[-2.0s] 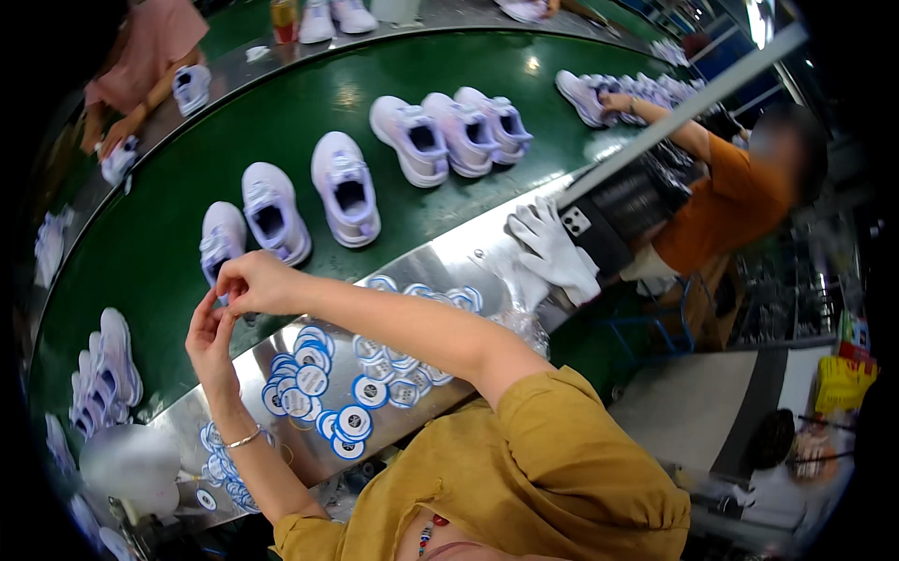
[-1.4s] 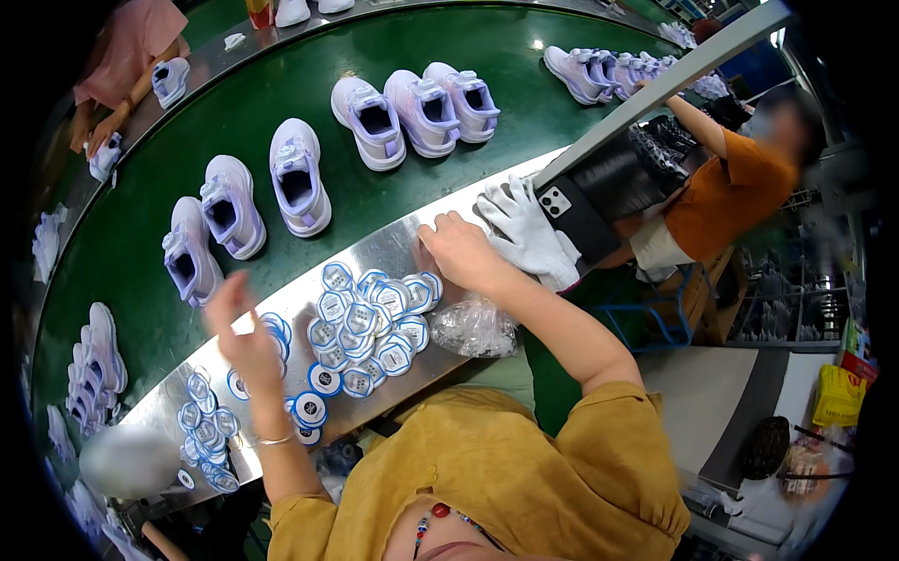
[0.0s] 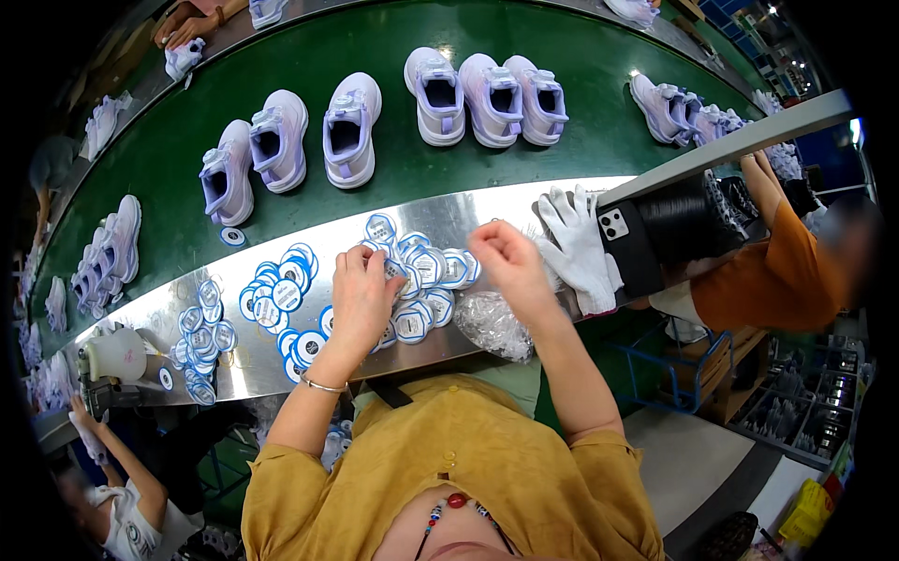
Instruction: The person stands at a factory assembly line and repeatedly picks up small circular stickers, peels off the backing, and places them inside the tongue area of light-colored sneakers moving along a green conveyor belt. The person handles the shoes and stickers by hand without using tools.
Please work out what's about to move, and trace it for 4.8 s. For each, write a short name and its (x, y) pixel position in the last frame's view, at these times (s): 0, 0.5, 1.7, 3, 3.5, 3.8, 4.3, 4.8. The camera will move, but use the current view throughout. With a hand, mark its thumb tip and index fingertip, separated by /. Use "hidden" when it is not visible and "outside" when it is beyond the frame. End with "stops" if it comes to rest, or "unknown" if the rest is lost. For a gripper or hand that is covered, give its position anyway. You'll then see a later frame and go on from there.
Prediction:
round silver and blue tag: (377, 258) (376, 277) (295, 292) (292, 292) (294, 289) (298, 263) (300, 195) (291, 200)
round blue and white tag: (287, 295) (287, 295) (296, 291) (290, 293) (292, 290) (297, 264) (304, 194) (295, 199)
left hand: (394, 280)/(384, 257) (388, 275)/(384, 271) (313, 294)/(292, 280) (308, 291)/(296, 288) (308, 289)/(306, 290) (309, 258)/(316, 266) (307, 185)/(309, 181) (294, 188)/(295, 187)
right hand: (476, 242)/(474, 241) (401, 272)/(408, 274) (338, 296)/(345, 295) (317, 284)/(321, 276) (315, 279)/(315, 275) (324, 265)/(329, 259) (344, 183)/(348, 182) (322, 182)/(320, 180)

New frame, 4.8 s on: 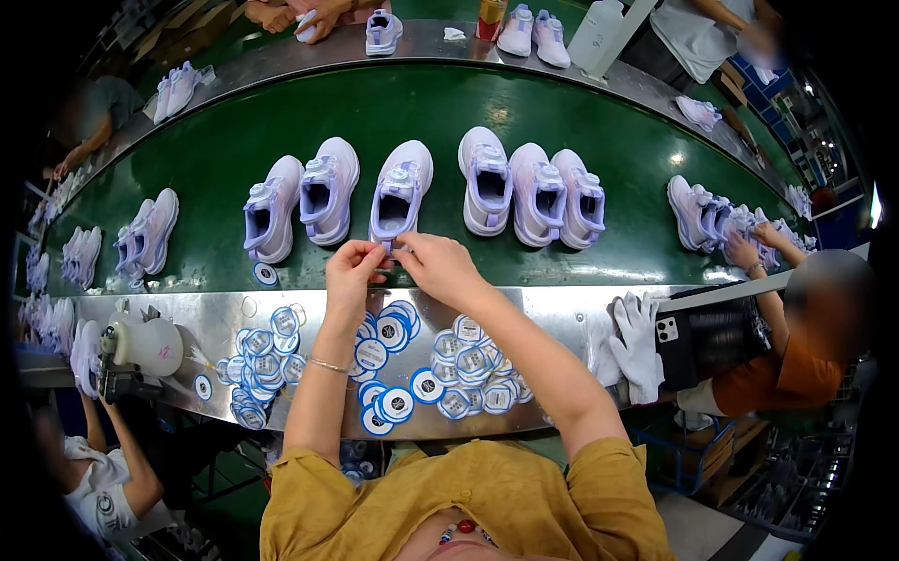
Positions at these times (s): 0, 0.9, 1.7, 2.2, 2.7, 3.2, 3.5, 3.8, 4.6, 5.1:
round silver and blue tag: (385, 261) (368, 249) (351, 262) (335, 262) (311, 256) (306, 251) (277, 241) stops
round blue and white tag: (385, 261) (358, 251) (347, 260) (337, 261) (333, 258) (330, 256) hidden hidden hidden hidden
left hand: (378, 248)/(378, 248) (353, 240)/(356, 235) (336, 250)/(330, 219) (322, 253)/(315, 221) (319, 249)/(311, 218) (319, 252)/(320, 238) (288, 253)/(281, 243) (529, 348)/(544, 327) (571, 387)/(580, 357) (529, 359)/(540, 342)
right hand: (409, 251)/(405, 248) (372, 235)/(369, 226) (339, 249)/(342, 234) (327, 250)/(328, 235) (324, 253)/(324, 238) (390, 250)/(385, 239) (584, 321)/(583, 312) (580, 326)/(580, 320) (620, 307)/(616, 305) (615, 337)/(613, 334)

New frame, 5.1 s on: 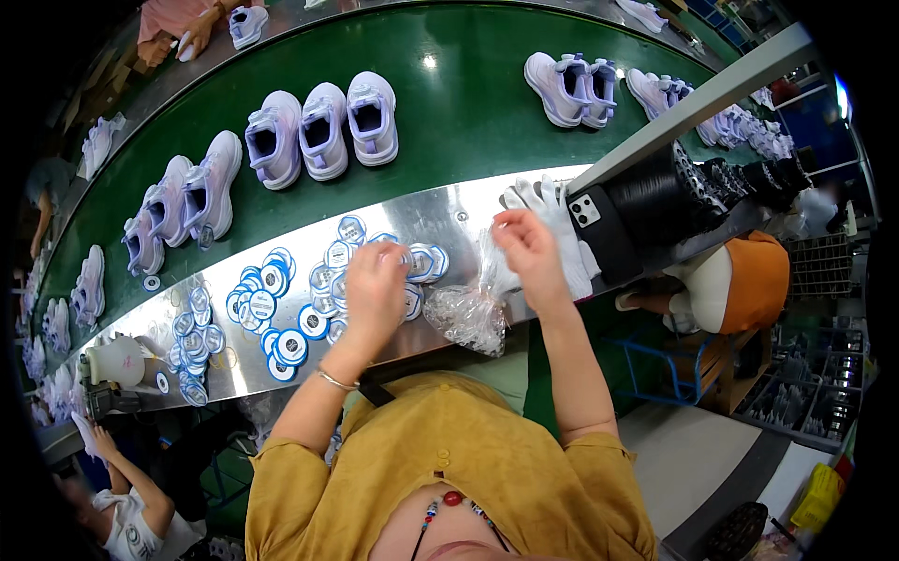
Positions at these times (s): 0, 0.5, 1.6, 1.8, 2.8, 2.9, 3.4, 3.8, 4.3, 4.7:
round silver and blue tag: hidden (400, 264) (399, 258) (382, 271) (339, 297) (334, 302) (263, 303) (270, 304) (263, 306) (259, 302)
left hand: (408, 273)/(410, 251) (396, 289)/(388, 255) (359, 267)/(355, 253) (369, 268)/(370, 259) (331, 289)/(337, 288) (327, 292)/(330, 291) (272, 303)/(261, 295) (269, 299)/(263, 298) (264, 299)/(258, 303) (265, 305)/(256, 308)
right hand: (497, 228)/(494, 225) (417, 268)/(414, 251) (405, 254)/(415, 256) (390, 268)/(402, 267) (342, 290)/(343, 287) (337, 294)/(338, 289) (294, 303)/(302, 301) (279, 296)/(286, 294) (266, 291)/(275, 290) (259, 289)/(267, 289)

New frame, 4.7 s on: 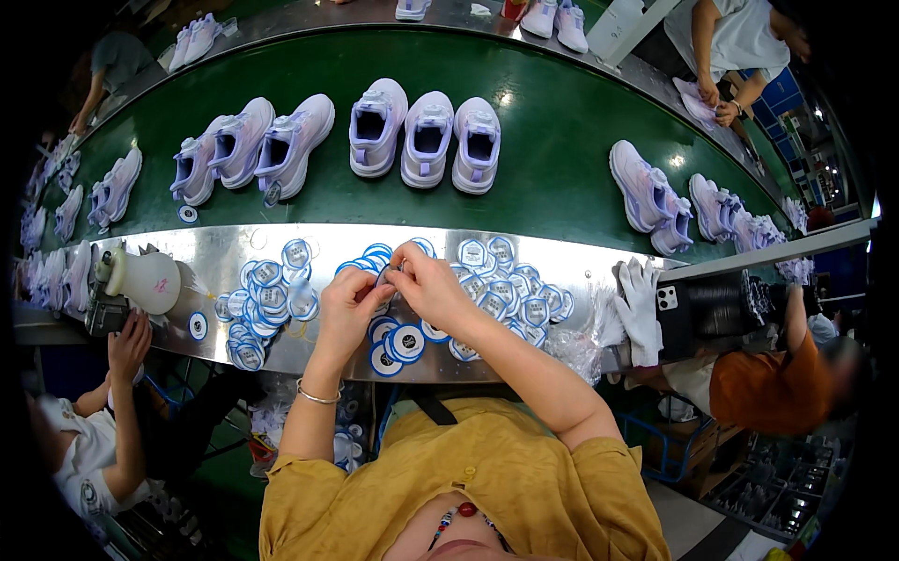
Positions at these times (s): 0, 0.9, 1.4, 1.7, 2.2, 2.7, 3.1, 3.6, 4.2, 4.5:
round silver and blue tag: (385, 285) (388, 275) (396, 253) hidden hidden hidden (364, 167) (357, 166) (340, 170) (333, 167)
round blue and white tag: (385, 285) (388, 274) (396, 252) hidden hidden hidden (362, 166) (356, 165) (340, 169) (330, 171)
left hand: (391, 290)/(376, 289) (383, 259)/(388, 266) (389, 230)/(384, 233) (379, 173)/(377, 173) (378, 166)/(376, 168) (355, 147)/(358, 146) (360, 154)/(366, 144) (353, 162)/(351, 148) (336, 165)/(331, 151) (327, 168)/(322, 150)
right hand: (394, 272)/(400, 275) (399, 263)/(399, 256) (399, 238)/(404, 241) (415, 197)/(418, 193) (395, 175)/(395, 173) (406, 156)/(408, 153) (375, 145)/(373, 141) (361, 156)/(359, 146) (346, 157)/(349, 149) (337, 160)/(337, 150)

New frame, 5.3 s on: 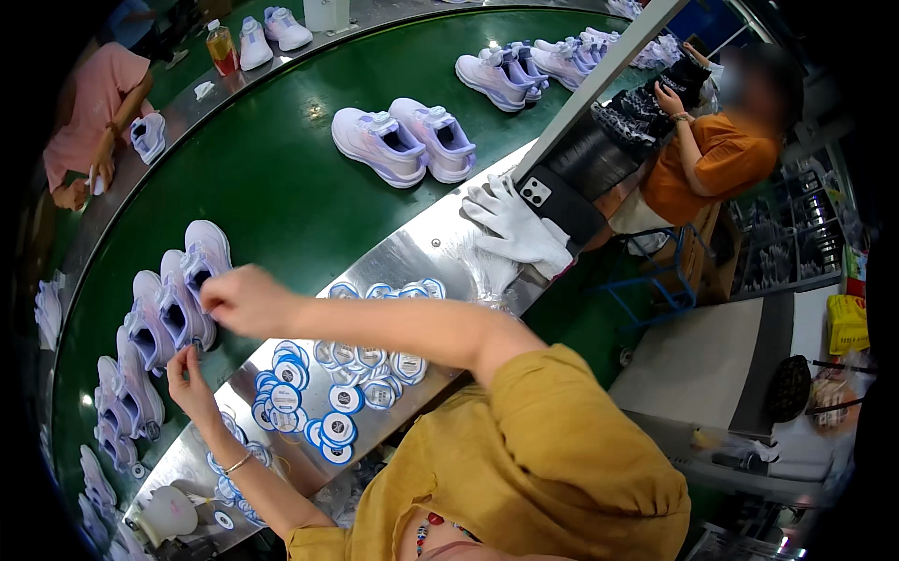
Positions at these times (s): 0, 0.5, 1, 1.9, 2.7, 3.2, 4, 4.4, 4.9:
round silver and blue tag: (192, 352) (161, 375) hidden hidden hidden hidden hidden hidden hidden
round blue and white tag: (192, 352) (161, 375) hidden hidden hidden hidden hidden hidden hidden
round silver and blue tag: hidden hidden hidden (410, 292) (403, 306) (395, 327) (302, 374) (302, 377) (309, 382)
left hand: (188, 353)/(184, 346) (163, 359)/(157, 361) (505, 307)/(498, 273) (417, 309)/(406, 288) (400, 304)/(397, 302) (390, 323)/(390, 324) (305, 374)/(286, 369) (304, 375)/(300, 377) (306, 378)/(305, 378)
right hand: (221, 307)/(217, 303) (451, 233)/(447, 223) (496, 205)/(491, 203) (424, 298)/(423, 295) (419, 293)/(423, 283) (403, 315)/(405, 312) (355, 366)/(358, 362) (338, 363)/(343, 360) (313, 368)/(316, 365)

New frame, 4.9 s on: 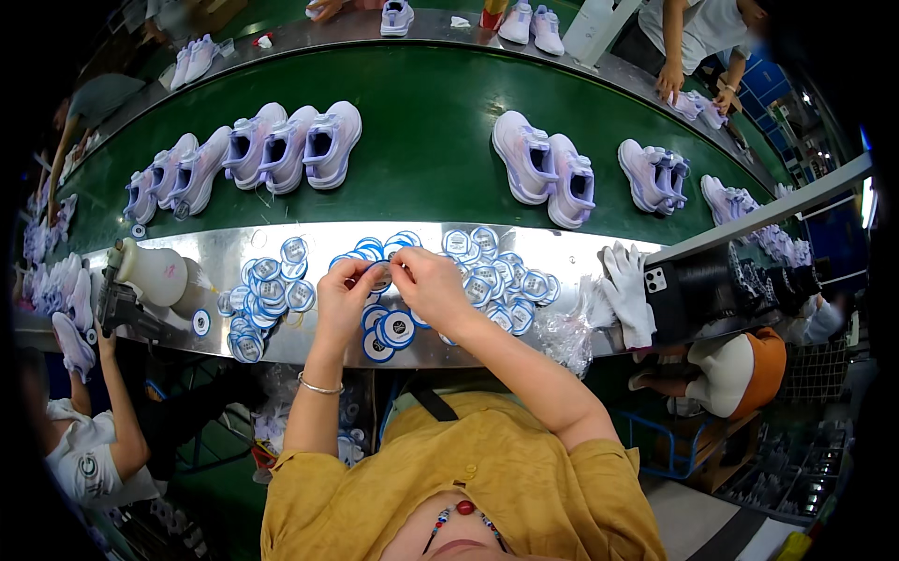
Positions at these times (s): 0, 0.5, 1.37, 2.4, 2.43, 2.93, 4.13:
round silver and blue tag: (381, 275) (407, 262) (521, 201) (528, 195) (526, 183) (515, 188) (491, 195)
round blue and white tag: (381, 275) (408, 262) (523, 201) (530, 195) (527, 183) (517, 188) (491, 195)
left hand: (379, 271)/(376, 271) (406, 255)/(405, 256) (526, 188)/(523, 191) (519, 175)/(524, 171) (520, 177)/(525, 173) (510, 177)/(513, 168) (487, 192)/(490, 188)
right hand: (397, 265)/(400, 266) (421, 262)/(421, 256) (554, 202)/(553, 203) (547, 182)/(546, 176) (545, 180)/(543, 174) (519, 175)/(520, 168) (585, 198)/(585, 187)

